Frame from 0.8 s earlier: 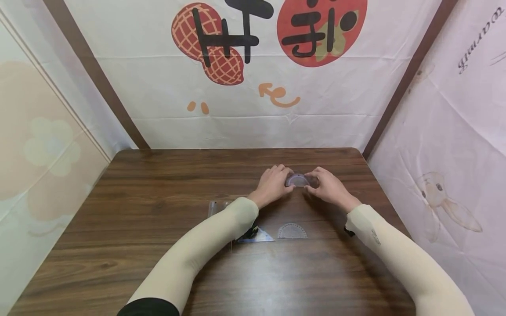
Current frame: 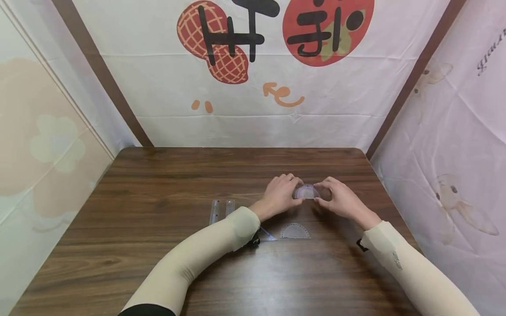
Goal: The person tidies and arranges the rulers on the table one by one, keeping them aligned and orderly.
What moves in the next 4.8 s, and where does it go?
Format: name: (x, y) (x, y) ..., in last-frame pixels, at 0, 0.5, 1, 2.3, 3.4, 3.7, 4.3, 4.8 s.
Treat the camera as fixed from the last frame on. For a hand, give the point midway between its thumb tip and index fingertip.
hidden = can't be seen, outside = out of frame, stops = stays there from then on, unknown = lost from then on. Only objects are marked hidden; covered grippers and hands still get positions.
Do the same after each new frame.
clear purple-tinted protractor: (307, 192) (312, 202) (316, 210) (326, 227) stops
left hand: (293, 192) (298, 202) (302, 209) (310, 228) stops
right hand: (305, 193) (310, 204) (315, 211) (323, 229) (321, 230) stops

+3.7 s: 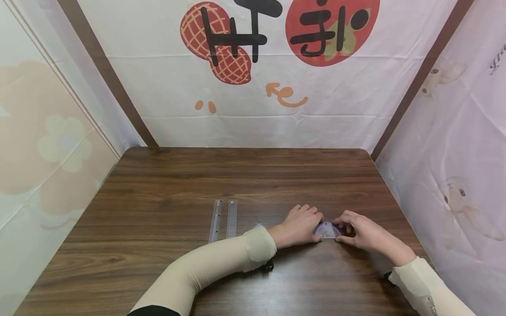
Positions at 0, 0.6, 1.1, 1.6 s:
left hand: (311, 230) (311, 232) (309, 230) (288, 205)
right hand: (324, 232) (323, 233) (321, 232) (318, 213)

